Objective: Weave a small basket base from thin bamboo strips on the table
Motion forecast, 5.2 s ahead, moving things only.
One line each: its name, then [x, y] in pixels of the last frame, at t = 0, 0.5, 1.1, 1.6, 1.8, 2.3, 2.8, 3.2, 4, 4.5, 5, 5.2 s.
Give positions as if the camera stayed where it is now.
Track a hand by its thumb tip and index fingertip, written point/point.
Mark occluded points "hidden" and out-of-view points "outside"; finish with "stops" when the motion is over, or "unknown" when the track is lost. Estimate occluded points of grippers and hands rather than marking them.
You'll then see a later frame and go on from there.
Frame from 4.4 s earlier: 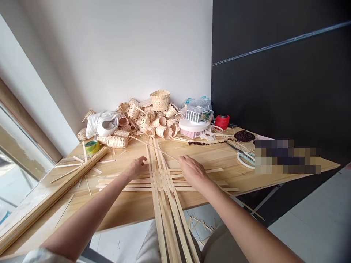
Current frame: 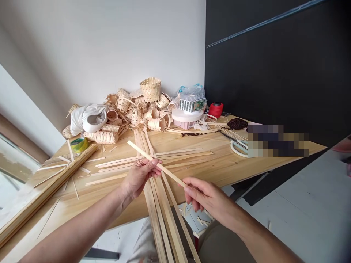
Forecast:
single thin bamboo strip: [178, 180] [201, 197] [177, 210] [178, 209] [176, 208] [235, 207] [232, 226] [229, 244] [216, 236] [206, 231] [190, 232] [190, 223]
left hand: [159, 160]/[163, 164] [165, 199]/[169, 192] [165, 203]/[166, 196] [165, 205]/[164, 194] [164, 196]/[168, 190] [164, 195]/[171, 191] [163, 192]/[170, 190] [160, 193]/[167, 191] [158, 195]/[165, 193] [160, 199]/[166, 196] [162, 215]/[163, 201] [160, 215]/[162, 207]
right hand: [183, 185]/[187, 199] [199, 202]/[206, 214] [175, 221]/[176, 211] [175, 213]/[178, 208] [172, 214]/[172, 211] [241, 211]/[238, 215] unknown

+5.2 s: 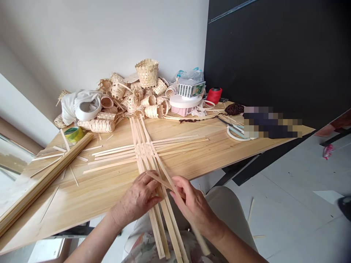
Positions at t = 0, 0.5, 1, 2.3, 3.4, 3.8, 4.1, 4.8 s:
single thin bamboo strip: [186, 200] [185, 207] [186, 210] [188, 213] [188, 213] [184, 209] [186, 208] [185, 203]
left hand: [159, 196]/[161, 189] [159, 191]/[158, 192] [155, 196]/[159, 192] [164, 211]/[161, 187] [153, 185]/[161, 185] [153, 187]/[160, 184] [150, 185]/[157, 181] [151, 187]/[158, 188]
right hand: [175, 193]/[168, 178] [172, 200]/[157, 191] [166, 201]/[156, 193] [165, 196]/[159, 196] [165, 198]/[156, 190] [164, 199]/[163, 189] [167, 196]/[165, 196] [172, 193]/[166, 189]

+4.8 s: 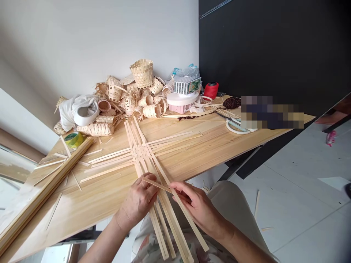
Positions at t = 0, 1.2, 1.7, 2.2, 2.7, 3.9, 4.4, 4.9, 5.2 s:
single thin bamboo strip: [189, 202] hidden [220, 212] [220, 214] [235, 204] [192, 213] [184, 212] stops
left hand: [154, 188]/[161, 189] [151, 188]/[161, 184] [151, 186]/[159, 182] [150, 187]/[157, 183] [147, 186]/[154, 182] [130, 198]/[140, 188] [145, 194]/[153, 182] [145, 186]/[150, 180] [139, 181]/[142, 177]

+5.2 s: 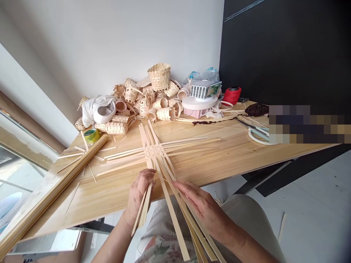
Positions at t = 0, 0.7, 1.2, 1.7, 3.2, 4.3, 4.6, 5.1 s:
single thin bamboo strip: [195, 218] [193, 222] [191, 219] [193, 218] [196, 215] [235, 201] [234, 189] [235, 184]
left hand: [152, 180]/[155, 177] [150, 179]/[151, 177] [154, 177]/[151, 180] [157, 176]/[151, 181] [151, 175]/[153, 175] [154, 190]/[161, 188] [154, 188]/[158, 183] [152, 189]/[160, 187]
right hand: [187, 194]/[169, 182] [186, 195]/[168, 185] [182, 196]/[166, 185] [181, 198]/[169, 184] [185, 196]/[171, 182] [190, 189]/[177, 190] [193, 185]/[176, 184] [188, 183]/[180, 190]

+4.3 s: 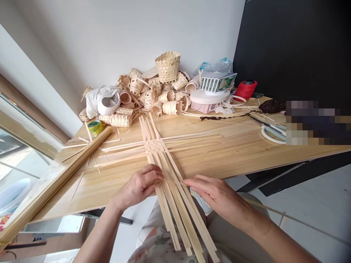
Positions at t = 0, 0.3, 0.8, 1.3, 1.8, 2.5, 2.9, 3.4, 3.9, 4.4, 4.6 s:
single thin bamboo strip: [244, 199] [243, 186] [245, 182] [235, 173] [230, 170] [197, 162] [195, 165] [189, 169] [195, 166] [188, 167] [184, 169]
left hand: [158, 183]/[165, 182] [158, 182]/[163, 177] [156, 183]/[164, 180] [145, 169]/[154, 156] [148, 158]/[152, 147] [152, 163]/[154, 147] unknown
right hand: [196, 185]/[181, 185] [199, 181]/[181, 179] [194, 179]/[184, 184] [187, 179]/[181, 186] [208, 171]/[201, 174] [185, 166]/[183, 170] [179, 169]/[180, 176] [181, 169]/[180, 175] [187, 169]/[183, 172] [183, 166]/[182, 171] [184, 167]/[183, 172]

